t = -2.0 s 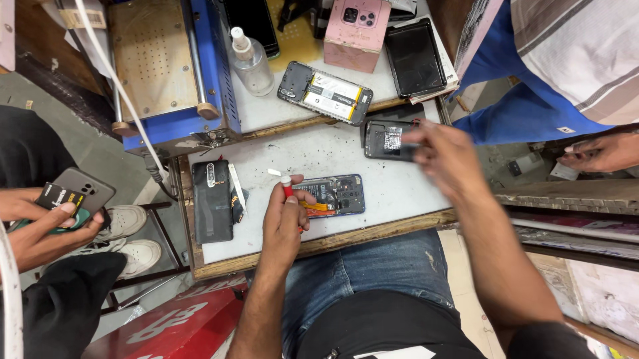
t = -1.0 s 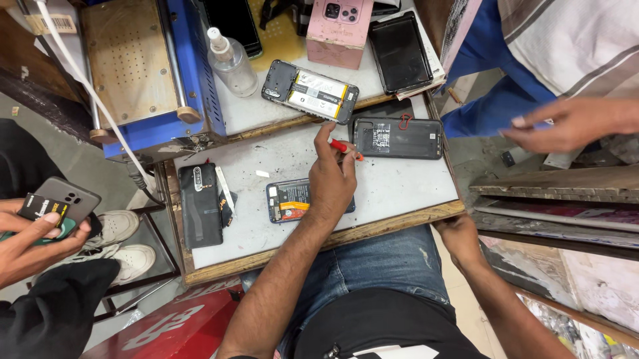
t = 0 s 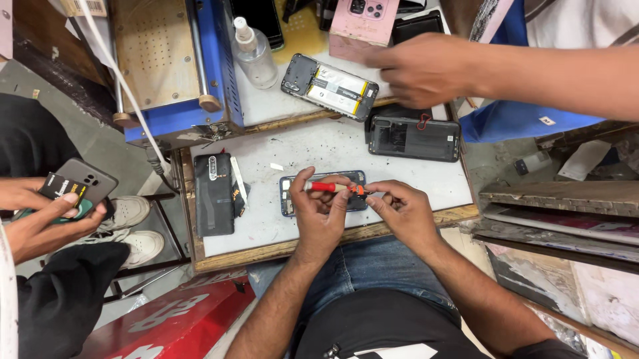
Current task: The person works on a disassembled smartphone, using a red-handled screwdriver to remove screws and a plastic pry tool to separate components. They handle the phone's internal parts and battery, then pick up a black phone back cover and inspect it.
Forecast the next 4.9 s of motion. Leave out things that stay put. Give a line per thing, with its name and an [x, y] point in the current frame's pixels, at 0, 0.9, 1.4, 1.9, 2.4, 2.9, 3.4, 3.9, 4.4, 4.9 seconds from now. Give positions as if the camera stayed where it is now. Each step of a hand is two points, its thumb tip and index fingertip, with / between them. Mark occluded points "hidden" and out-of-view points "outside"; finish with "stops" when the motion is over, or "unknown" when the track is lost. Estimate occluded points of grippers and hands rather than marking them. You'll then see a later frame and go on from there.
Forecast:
red-handled screwdriver: [327, 186] [344, 193] [349, 195] [324, 181] [339, 178] [341, 178] hidden hidden hidden hidden
left hand: [346, 192]/[316, 168] [357, 200]/[338, 170] [359, 202]/[342, 172] [337, 185]/[310, 165] [352, 183]/[331, 160] [355, 182]/[336, 159] [364, 188]/[364, 168] [366, 188]/[372, 165] [366, 180]/[373, 159] [366, 179]/[374, 159]
right hand: [368, 201]/[366, 188] [363, 204]/[369, 198] [363, 205]/[368, 198] [398, 187]/[387, 203] [409, 180]/[407, 183] [422, 176]/[409, 184] [410, 172]/[401, 177] [396, 163]/[392, 158] [393, 163]/[392, 161] [389, 165]/[387, 160]

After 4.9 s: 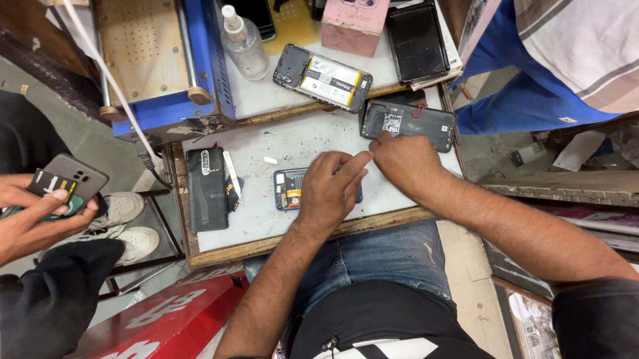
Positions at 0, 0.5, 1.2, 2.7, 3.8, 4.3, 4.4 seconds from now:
left hand: [361, 172]/[369, 151] [359, 171]/[368, 150] [353, 174]/[370, 150] [352, 186]/[330, 163] [366, 184]/[342, 170] stops
right hand: [385, 157]/[383, 152] [388, 168]/[398, 169] [366, 193]/[371, 184] [369, 192]/[373, 187] stops

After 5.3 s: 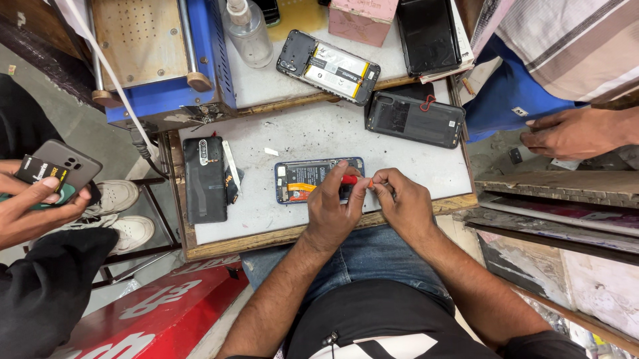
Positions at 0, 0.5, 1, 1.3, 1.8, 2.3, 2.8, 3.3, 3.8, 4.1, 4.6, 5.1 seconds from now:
red-handled screwdriver: [350, 179] [319, 177] [332, 170] hidden hidden hidden hidden hidden hidden hidden [367, 187] [373, 190]
left hand: [368, 181]/[344, 162] [337, 177]/[311, 161] [348, 171]/[327, 153] [356, 179]/[352, 163] [350, 168]/[359, 143] [349, 175]/[368, 150] [351, 170]/[365, 145] [351, 176]/[374, 153] [359, 176]/[380, 155] [354, 177]/[375, 150] [363, 182]/[372, 168] [370, 193]/[367, 180]
right hand: [373, 186]/[377, 180] [372, 181]/[373, 176] [379, 180]/[379, 185] [382, 179]/[379, 184] [391, 153]/[392, 143] [389, 143]/[387, 138] [389, 144]/[389, 137] [387, 173]/[385, 171] [386, 174]/[384, 174] [383, 173]/[380, 174] [380, 175]/[379, 174] [376, 179]/[376, 174]

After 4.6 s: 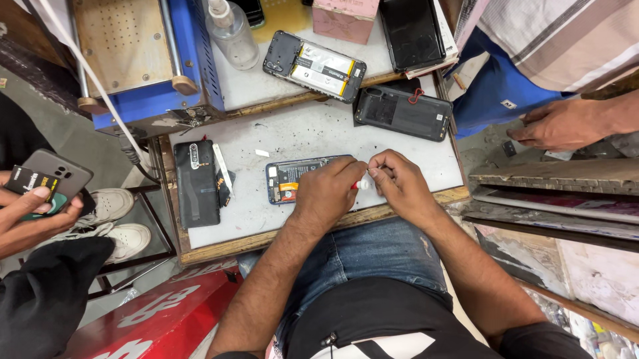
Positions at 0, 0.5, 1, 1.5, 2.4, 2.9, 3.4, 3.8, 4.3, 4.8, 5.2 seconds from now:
red-handled screwdriver: [358, 184] [365, 186] [377, 204] [342, 163] [342, 168] [343, 163] [348, 162] [346, 163] [312, 179] [314, 196] [301, 181]
left hand: [355, 179]/[363, 165] [362, 190]/[359, 177] [379, 211]/[381, 199] [360, 165]/[337, 143] [360, 168]/[334, 149] [365, 164]/[333, 141] [363, 167]/[342, 141] [362, 166]/[338, 141] [328, 175]/[300, 159] [332, 194]/[308, 180] [323, 177]/[290, 166]
right hand: [371, 172]/[371, 170] [369, 176]/[368, 171] [375, 172]/[373, 172] [375, 174]/[372, 176] [374, 174]/[373, 174] [376, 172]/[375, 172] [377, 171]/[376, 171] [376, 172]/[376, 171] [380, 170]/[377, 160] [386, 166]/[380, 183] [394, 162]/[387, 171]

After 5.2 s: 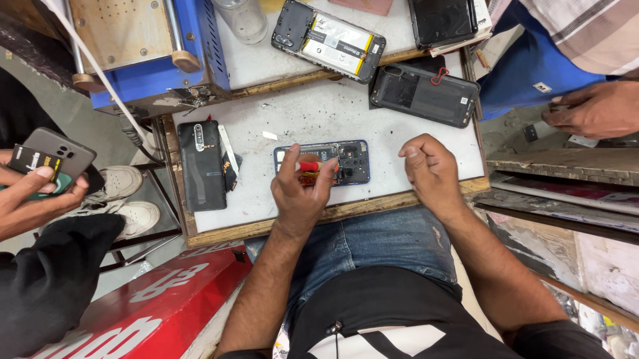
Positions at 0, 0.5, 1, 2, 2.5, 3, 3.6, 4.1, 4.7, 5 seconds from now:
red-handled screwdriver: [310, 167] [331, 179] [340, 180] hidden hidden hidden hidden hidden [293, 171] [176, 135]
left hand: [334, 163]/[299, 151] [356, 179]/[328, 160] [362, 181]/[340, 163] [359, 187]/[380, 169] [359, 184]/[378, 165] [361, 188]/[382, 167] [365, 196]/[380, 180] [356, 189]/[374, 173] [305, 171]/[300, 145] [201, 121]/[186, 111]
right hand: [411, 149]/[402, 157] [423, 146]/[411, 157] [419, 147]/[409, 159] unknown

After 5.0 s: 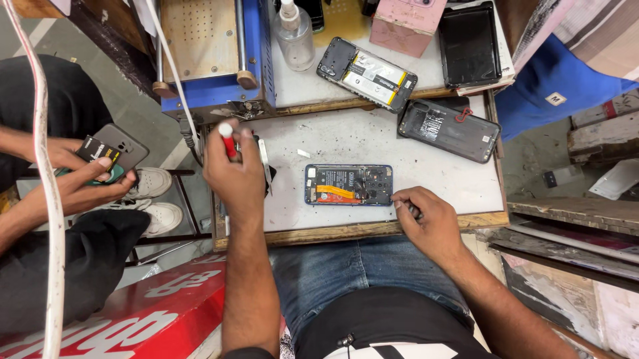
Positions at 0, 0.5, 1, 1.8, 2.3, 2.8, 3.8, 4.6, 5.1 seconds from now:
red-handled screwdriver: [229, 143] [232, 121] [231, 123] [292, 140] stops
opened blue smartphone with orange ribbon cable: [348, 185] [348, 185] [348, 185] [363, 180] [353, 181] [371, 185] stops
black phone back cover with silver camera strip: [248, 174] [248, 174] [248, 174] [248, 174] [248, 174] [243, 166] [337, 176] [346, 166] [333, 163]
left hand: [246, 133]/[236, 123] [240, 111]/[233, 99] [243, 111]/[233, 98] [346, 209]/[351, 169] [348, 197]/[330, 170] [256, 190]/[221, 167] [333, 182]/[335, 170] [331, 183]/[348, 149] [304, 169]/[350, 146]
right hand: [398, 205]/[395, 197] [399, 204]/[396, 197] [399, 204]/[396, 197] [410, 202]/[405, 196] [413, 226]/[405, 223] outside [361, 197]/[356, 190] [364, 187]/[367, 183] [529, 167]/[550, 161]

